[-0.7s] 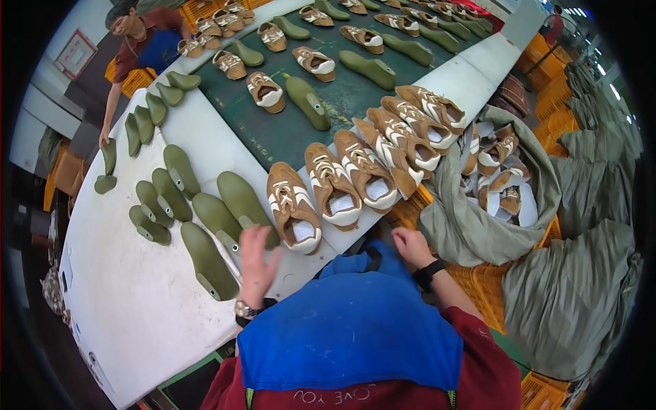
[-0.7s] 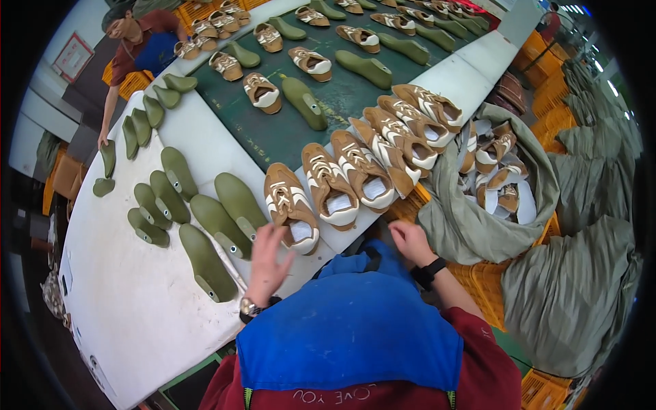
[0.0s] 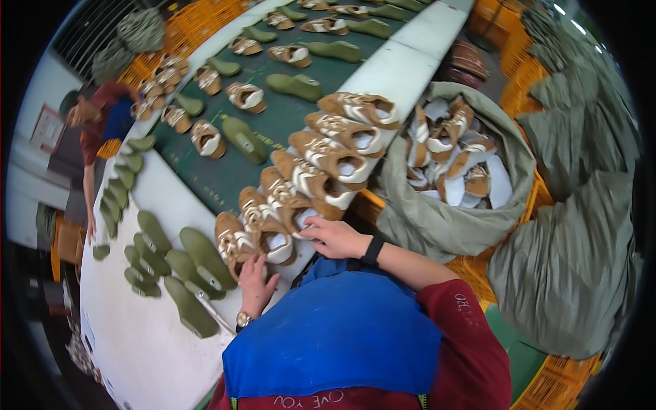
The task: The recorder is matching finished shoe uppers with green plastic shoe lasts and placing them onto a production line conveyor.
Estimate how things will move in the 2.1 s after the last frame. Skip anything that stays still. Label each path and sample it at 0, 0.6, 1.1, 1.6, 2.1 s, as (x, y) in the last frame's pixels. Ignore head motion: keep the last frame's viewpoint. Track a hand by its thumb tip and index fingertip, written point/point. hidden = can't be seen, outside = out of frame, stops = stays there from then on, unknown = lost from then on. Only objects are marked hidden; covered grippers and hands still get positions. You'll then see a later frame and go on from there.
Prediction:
gray-green sack of shoe uppers: (454, 174) (461, 169) (476, 173) (469, 168) (463, 163)
left hand: (275, 277)/(262, 255) (406, 181)/(394, 163) (463, 127)/(459, 127) (449, 192)/(453, 196) (450, 192)/(451, 164)
right hand: (316, 243)/(307, 234) (458, 206)/(452, 204) (481, 278)/(478, 273) (440, 231)/(436, 206) (454, 158)/(451, 148)

